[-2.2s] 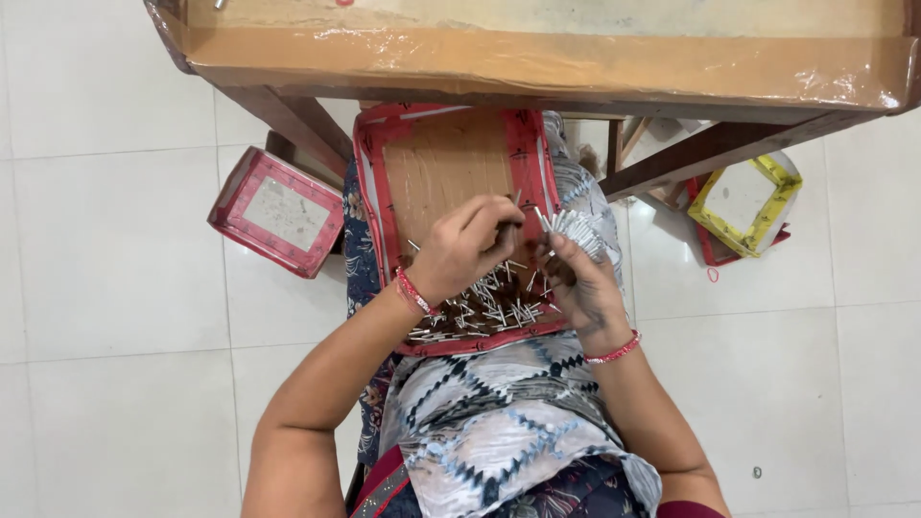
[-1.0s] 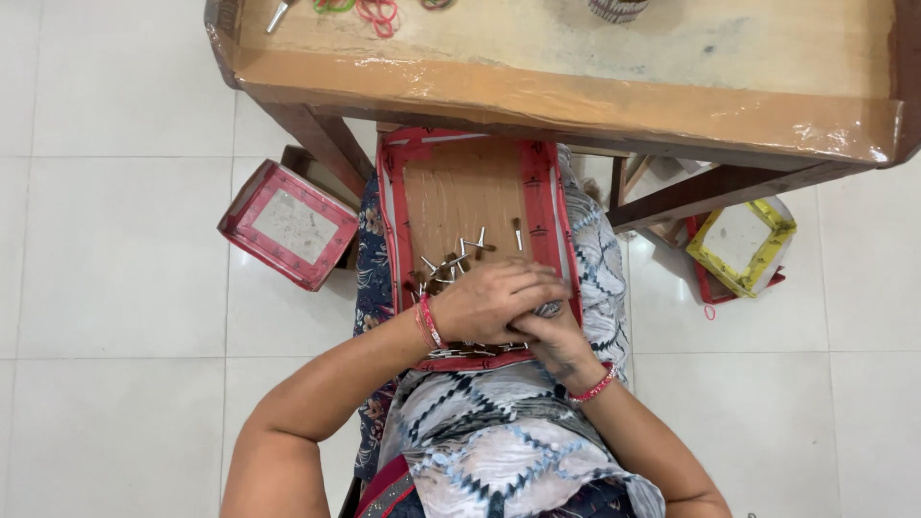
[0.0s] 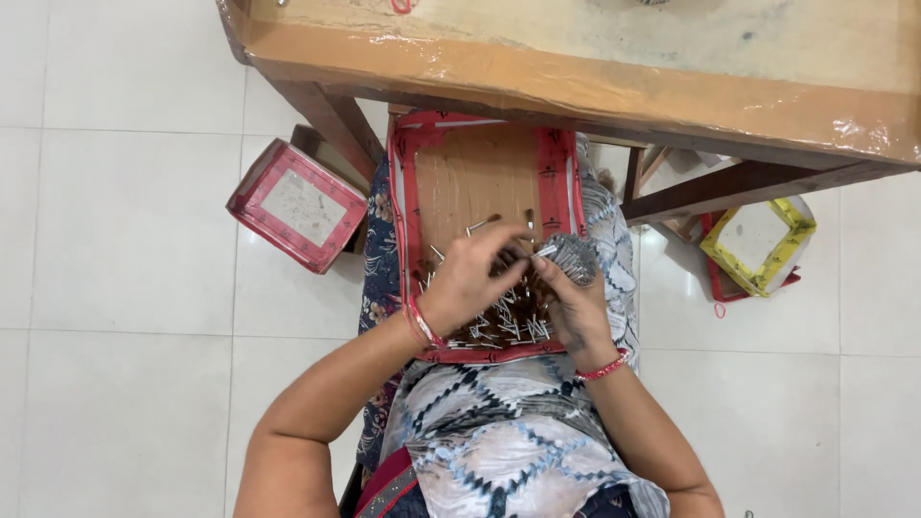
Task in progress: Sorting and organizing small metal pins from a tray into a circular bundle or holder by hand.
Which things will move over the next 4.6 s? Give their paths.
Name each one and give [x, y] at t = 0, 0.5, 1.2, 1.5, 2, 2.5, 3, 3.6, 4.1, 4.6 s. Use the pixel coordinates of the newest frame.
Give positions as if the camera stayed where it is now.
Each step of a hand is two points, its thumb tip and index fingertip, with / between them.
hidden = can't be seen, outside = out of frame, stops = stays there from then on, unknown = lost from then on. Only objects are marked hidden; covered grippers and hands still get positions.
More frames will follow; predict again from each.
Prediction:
bundle of metal pins with brown bristles: [567, 260] [614, 259] [612, 259] [617, 258] [636, 255] [621, 259] [577, 261] [569, 267] [559, 254] [561, 259]
left hand: [517, 261]/[524, 232] [456, 222]/[479, 212] [502, 237]/[513, 228] [524, 242]/[534, 226] [537, 265]/[555, 247] [510, 279]/[523, 264] [544, 287]/[550, 228] [547, 304]/[599, 251] [463, 261]/[458, 244] [485, 253]/[476, 237]
right hand: [543, 266]/[547, 250] [587, 261]/[593, 247] [589, 261]/[594, 247] [590, 259]/[597, 246] [607, 251]/[616, 236] [591, 258]/[604, 239] [552, 265]/[559, 246] [537, 274]/[539, 239] [533, 263]/[536, 249] [535, 266]/[539, 254]

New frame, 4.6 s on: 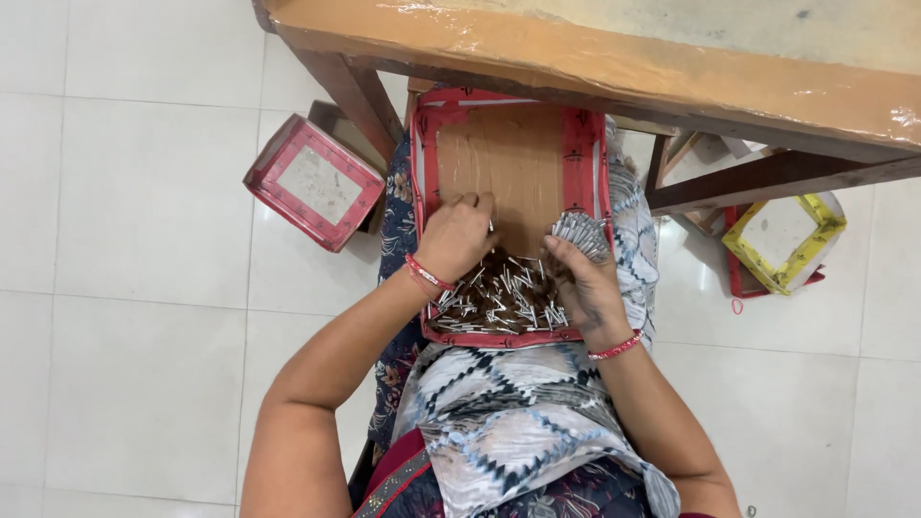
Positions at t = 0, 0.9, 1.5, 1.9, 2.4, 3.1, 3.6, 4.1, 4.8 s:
bundle of metal pins with brown bristles: [580, 237] [588, 236] [609, 235] [592, 240] [578, 245] [570, 295] [578, 248] [556, 251] [572, 243]
left hand: [500, 229]/[491, 212] [536, 250]/[545, 217] [502, 263]/[512, 243] [515, 237]/[518, 220] [550, 281]/[567, 195] [552, 332]/[582, 285] [486, 234]/[478, 215] [521, 277]/[531, 259] [532, 262]/[533, 229]
right hand: [552, 244]/[556, 232] [560, 241]/[567, 224] [581, 240]/[590, 222] [564, 244]/[571, 228] [555, 250]/[559, 226] [537, 306]/[537, 273] [556, 258]/[559, 235] [551, 250]/[541, 245] [553, 248]/[557, 234]

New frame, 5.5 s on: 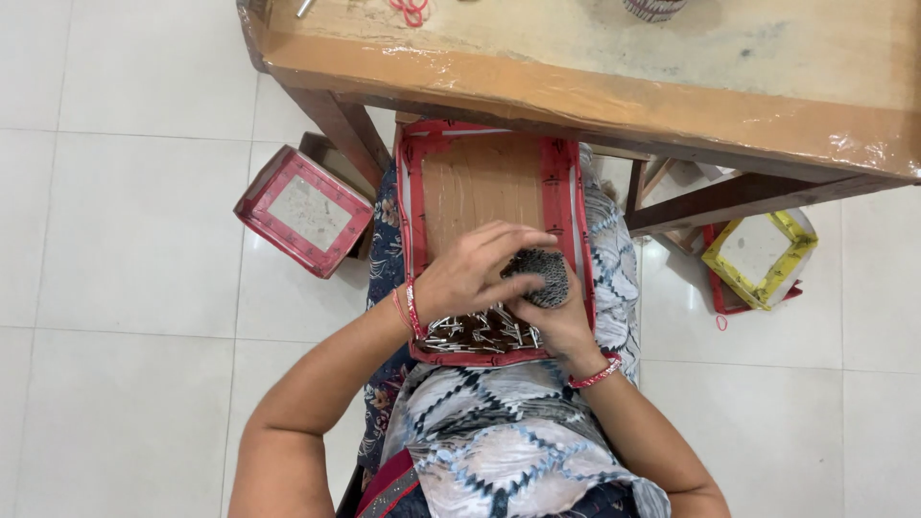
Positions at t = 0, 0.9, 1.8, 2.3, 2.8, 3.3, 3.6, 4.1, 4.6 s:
bundle of metal pins with brown bristles: [537, 276] [547, 266] [534, 314] [558, 279] [556, 273] [546, 269] [569, 264] [585, 265] [566, 265]
left hand: [538, 301]/[553, 236] [520, 263]/[524, 251] [530, 330]/[569, 289] [472, 244]/[469, 231] [472, 246]/[477, 229] [505, 295]/[509, 280] [492, 277]/[496, 253] [494, 293]/[515, 282] [505, 265]/[503, 255]
right hand: [515, 291]/[524, 252] [528, 279]/[524, 252] [522, 299]/[522, 260] [530, 298]/[534, 279] [533, 286]/[538, 263] [540, 270]/[530, 267] [541, 270]/[547, 254] [557, 272]/[566, 255] [541, 269]/[547, 254]

